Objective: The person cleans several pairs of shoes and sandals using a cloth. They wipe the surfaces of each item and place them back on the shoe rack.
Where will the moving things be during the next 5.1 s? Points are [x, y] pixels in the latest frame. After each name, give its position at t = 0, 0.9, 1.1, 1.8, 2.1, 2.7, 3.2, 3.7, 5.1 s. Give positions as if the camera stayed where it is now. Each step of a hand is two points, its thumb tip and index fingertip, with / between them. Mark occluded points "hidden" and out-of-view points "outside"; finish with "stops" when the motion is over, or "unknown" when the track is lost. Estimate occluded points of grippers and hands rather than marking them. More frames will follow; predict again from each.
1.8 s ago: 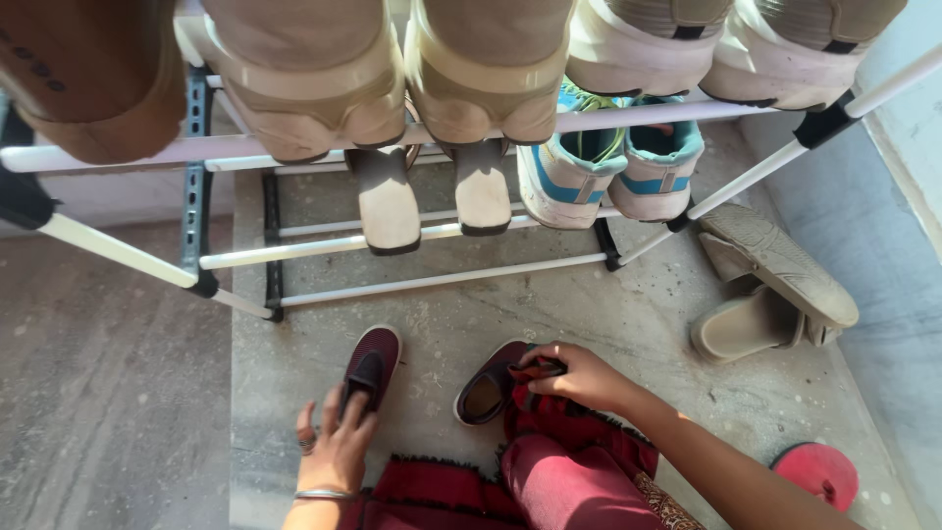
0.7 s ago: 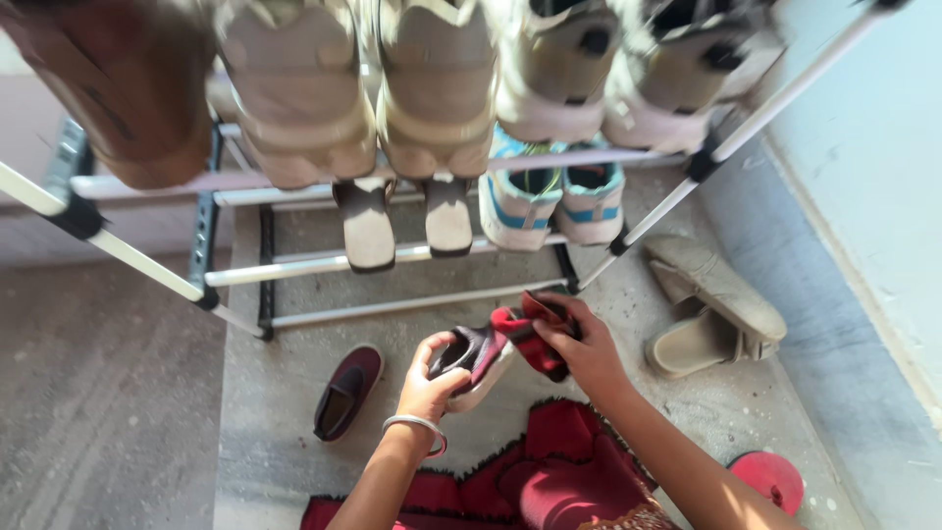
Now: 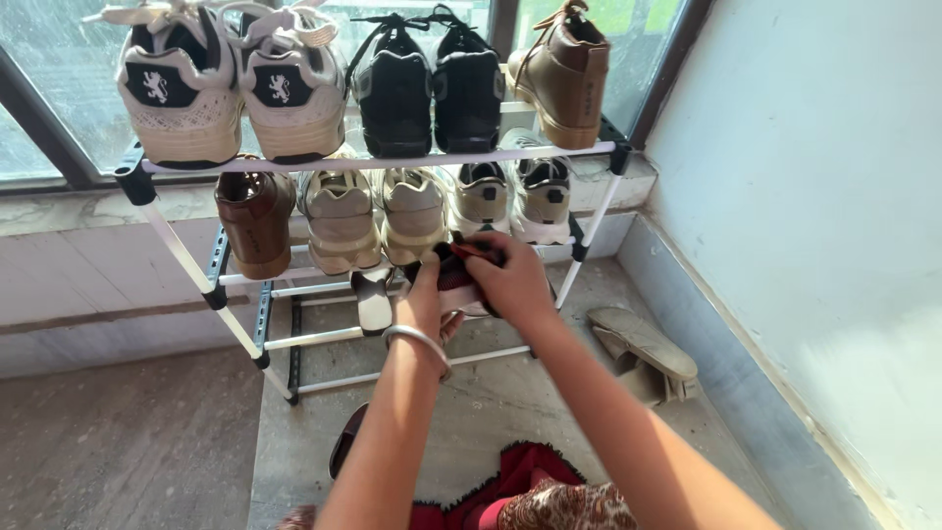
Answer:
maroon slip-on shoe: [453, 284] [411, 288] [437, 277] [415, 305] [438, 292] [418, 289] [437, 307] [429, 298] [341, 245]
red and green cloth: [474, 265] [463, 268] [391, 313] [460, 264] [488, 256] [488, 260] [470, 266] [480, 242] [445, 257]
left hand: [430, 260]/[436, 274] [371, 256]/[410, 255] [353, 255]/[400, 266] [377, 252]/[402, 269] [417, 262]/[424, 275] [317, 254]/[374, 234] [422, 260]/[442, 262] [414, 275]/[428, 247] [360, 276]/[327, 240]
right hand: [469, 264]/[469, 239] [443, 296]/[449, 252] [392, 360]/[382, 309] [458, 293]/[447, 251] [493, 256]/[480, 230] [484, 262]/[482, 221] [448, 288]/[440, 258] [479, 270]/[476, 228] [458, 299]/[434, 239]

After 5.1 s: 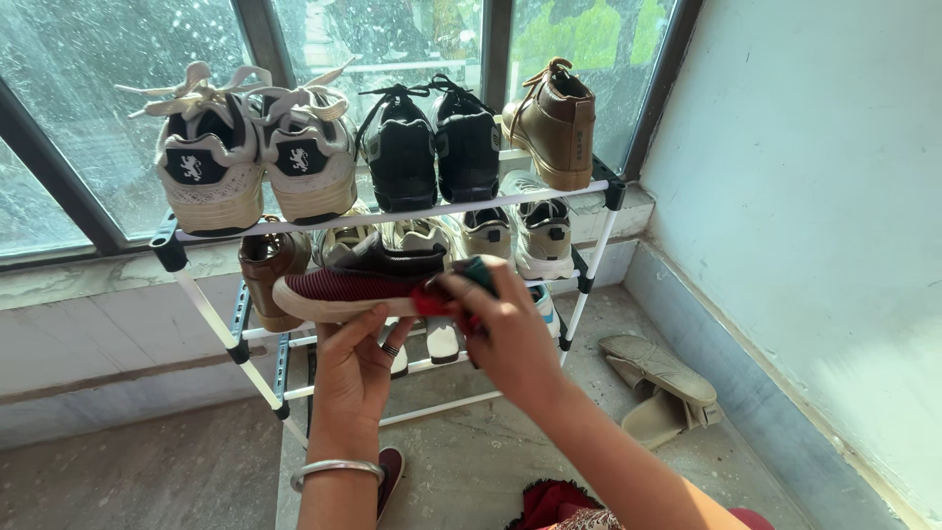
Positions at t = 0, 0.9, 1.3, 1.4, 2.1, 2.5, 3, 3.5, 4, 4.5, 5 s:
maroon slip-on shoe: [361, 286] [406, 325] [438, 360] [449, 364] [438, 346] [426, 315] [440, 337] [427, 316] [376, 296] [450, 331] [391, 307]
red and green cloth: [453, 291] [452, 335] [495, 296] [503, 292] [511, 306] [435, 333] [454, 321] [479, 318] [418, 351] [465, 297] [464, 298]
left hand: [379, 313]/[349, 282] [371, 293]/[426, 286] [414, 304]/[468, 324] [428, 307]/[467, 341] [425, 302]/[444, 322] [387, 296]/[442, 307] [403, 300]/[422, 296] [381, 289]/[433, 285] [341, 288]/[376, 276] [415, 281]/[443, 285] [345, 293]/[384, 278]
right hand: [467, 329]/[443, 275] [443, 333]/[437, 299] [496, 274]/[495, 249] [500, 272]/[493, 251] [492, 304]/[485, 288] [453, 360]/[431, 327] [463, 340]/[441, 314] [473, 302]/[461, 284] [430, 375]/[409, 338] [459, 297]/[456, 281] [477, 320]/[458, 290]

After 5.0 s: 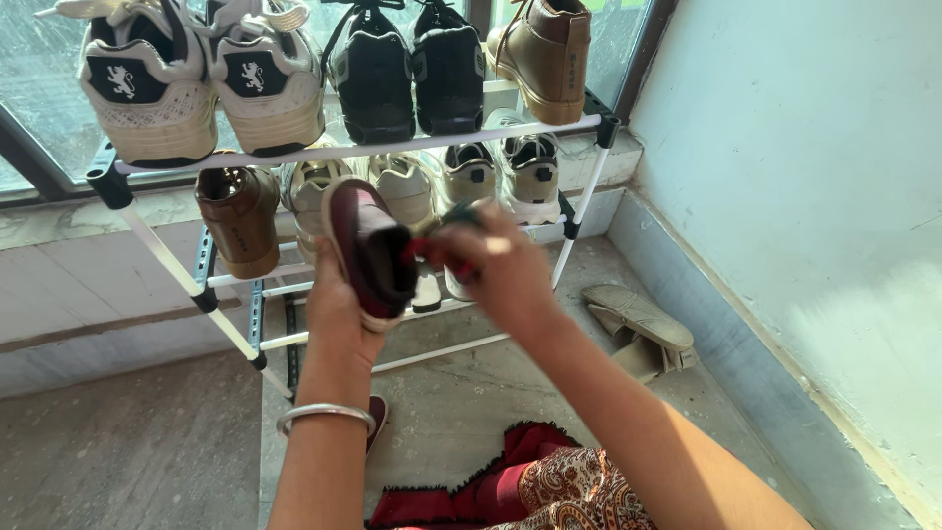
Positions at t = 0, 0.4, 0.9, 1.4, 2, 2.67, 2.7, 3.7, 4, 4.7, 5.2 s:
maroon slip-on shoe: [377, 420] [377, 420] [377, 420] [377, 420] [377, 420] hidden hidden [383, 439] [354, 405] [296, 296] [298, 298]
maroon slip-on shoe: [369, 253] [386, 245] [424, 279] [379, 263] [332, 244] [420, 338] [421, 348] [440, 411] [407, 399] [336, 295] [334, 297]
red and green cloth: [449, 243] [417, 296] [487, 242] [435, 326] [421, 309] [462, 371] [461, 374] [457, 439] [435, 416] [346, 309] [345, 311]
left hand: [317, 236]/[361, 222] [339, 237]/[383, 234] [397, 253]/[402, 252] [334, 246]/[369, 246] [280, 233]/[344, 209] [394, 319]/[423, 321] [395, 325]/[424, 328] [375, 479]/[377, 465] [346, 429]/[343, 421] [308, 326]/[304, 321] [309, 320]/[304, 316]
right hand: [464, 266]/[443, 233] [418, 315]/[413, 292] [492, 233]/[500, 194] [465, 338]/[423, 322] [426, 323]/[405, 289] [437, 350]/[451, 344] [440, 354]/[454, 350] [456, 451]/[446, 439] [440, 431]/[433, 421] [352, 320]/[352, 313] [344, 323]/[347, 314]

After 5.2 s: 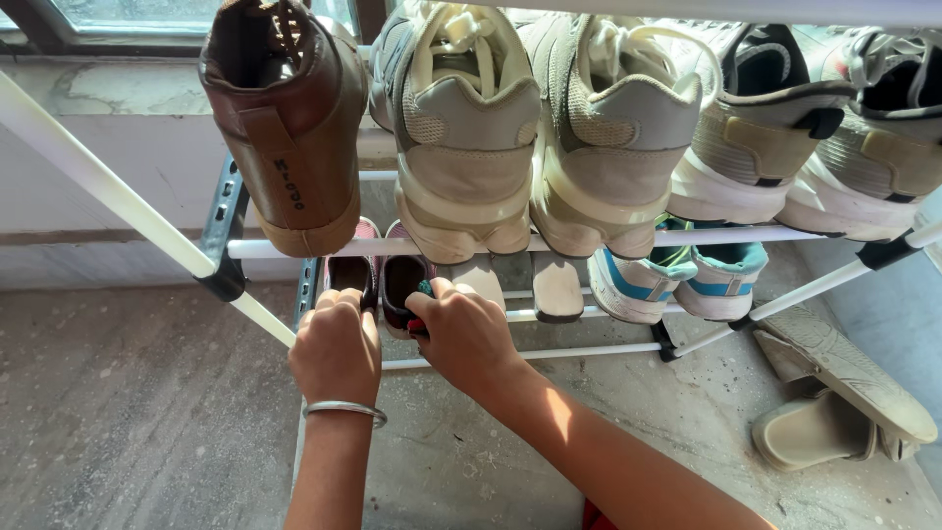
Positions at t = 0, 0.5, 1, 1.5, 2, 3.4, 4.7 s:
maroon slip-on shoe: [350, 275] [363, 309] stops
maroon slip-on shoe: [406, 280] [417, 309] stops
red and green cloth: [421, 309] [477, 344] [830, 446] outside [898, 501] outside [686, 465]
beige slide sandal: [821, 431] [821, 431] [821, 431] [821, 431] [827, 465] [435, 469] [423, 468]
beige slide sandal: [846, 375] [846, 375] [846, 375] [846, 375] [858, 388] [742, 526] [599, 459]
left hand: [363, 313]/[355, 304] [438, 324]/[436, 298] [736, 397]/[737, 383] [821, 523]/[829, 508] [789, 525]/[787, 463] outside/[378, 477] [545, 494]/[550, 434]
right hand: [417, 330]/[424, 315] [470, 355]/[465, 288] [827, 415]/[844, 374] outside/[941, 510] [883, 467]/[906, 434] outside [700, 445]/[691, 443]

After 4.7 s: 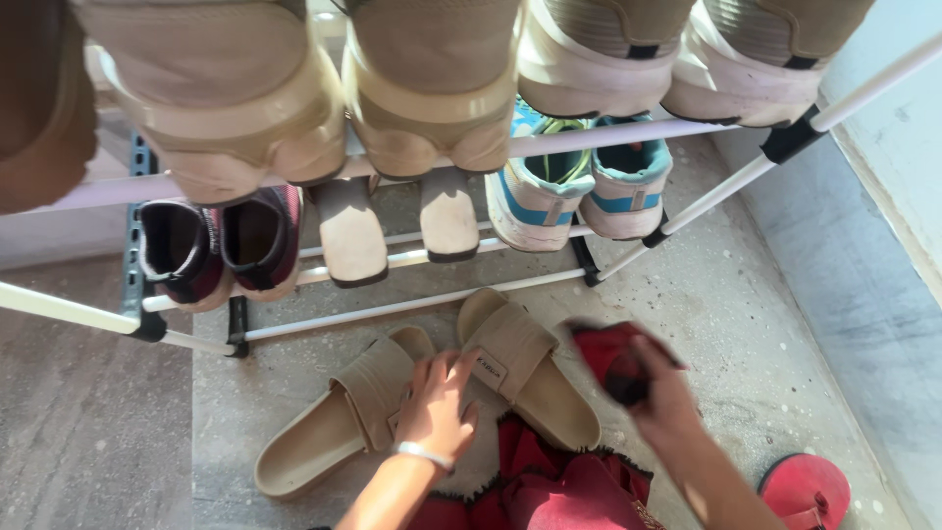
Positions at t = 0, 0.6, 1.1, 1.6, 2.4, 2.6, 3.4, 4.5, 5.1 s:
red and green cloth: [618, 361] [589, 433] [547, 363] [551, 367] [493, 332] [534, 302] [530, 303] [558, 336] [561, 344]
beige slide sandal: [527, 368] [526, 363] [525, 346] [516, 359] [528, 362] [534, 358] [536, 352] [534, 338] [534, 334]
left hand: [474, 411]/[474, 351] [528, 387]/[541, 329] [536, 373]/[510, 310] [487, 370]/[478, 360] [497, 383]/[503, 355] [495, 390]/[500, 345] [498, 373]/[498, 333] [484, 344]/[466, 330] [478, 336]/[462, 330]
right hand: [630, 339]/[623, 338] [594, 461]/[580, 438] [561, 402]/[546, 364] [554, 377]/[553, 359] [525, 355]/[511, 325] [534, 297]/[532, 288] [541, 299]/[543, 289] [549, 405]/[532, 367] [541, 411]/[544, 353]

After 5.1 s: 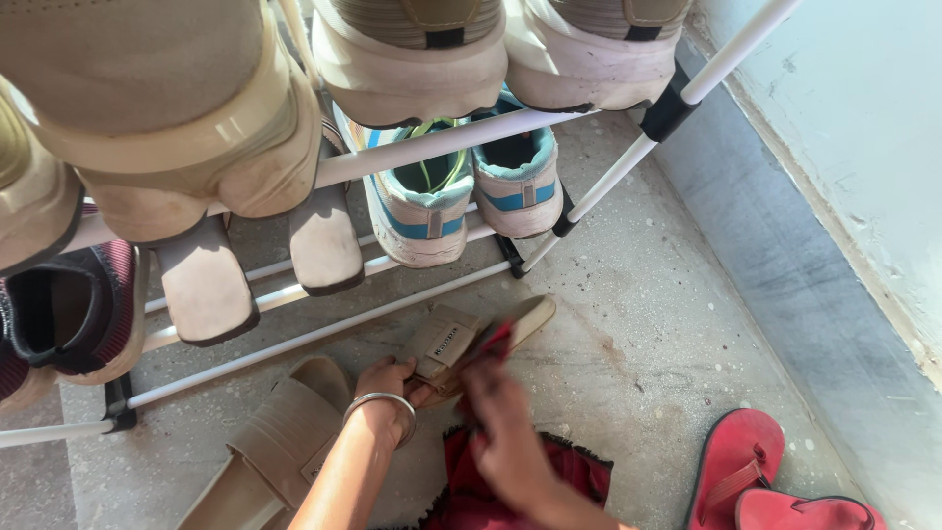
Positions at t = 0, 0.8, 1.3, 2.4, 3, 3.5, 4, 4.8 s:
red and green cloth: [489, 358] [544, 323] [569, 411] [553, 409] [553, 398] [572, 365] [474, 362] [504, 372]
beige slide sandal: [468, 346] [434, 358] [476, 381] [467, 370] [472, 372] [474, 366] [478, 365] [489, 345]
left hand: [409, 361]/[395, 354] [386, 333]/[460, 300] [531, 416]/[537, 348] [471, 413]/[492, 336] [463, 406]/[482, 327] [466, 403]/[477, 325] [448, 392]/[448, 373] [492, 395]/[447, 344]
right hand: [479, 433]/[469, 373] [562, 334]/[552, 285] [575, 397]/[562, 391] [563, 435]/[539, 397] [556, 396]/[546, 393] [595, 346]/[565, 332] [497, 430]/[464, 399] [539, 410]/[504, 381]

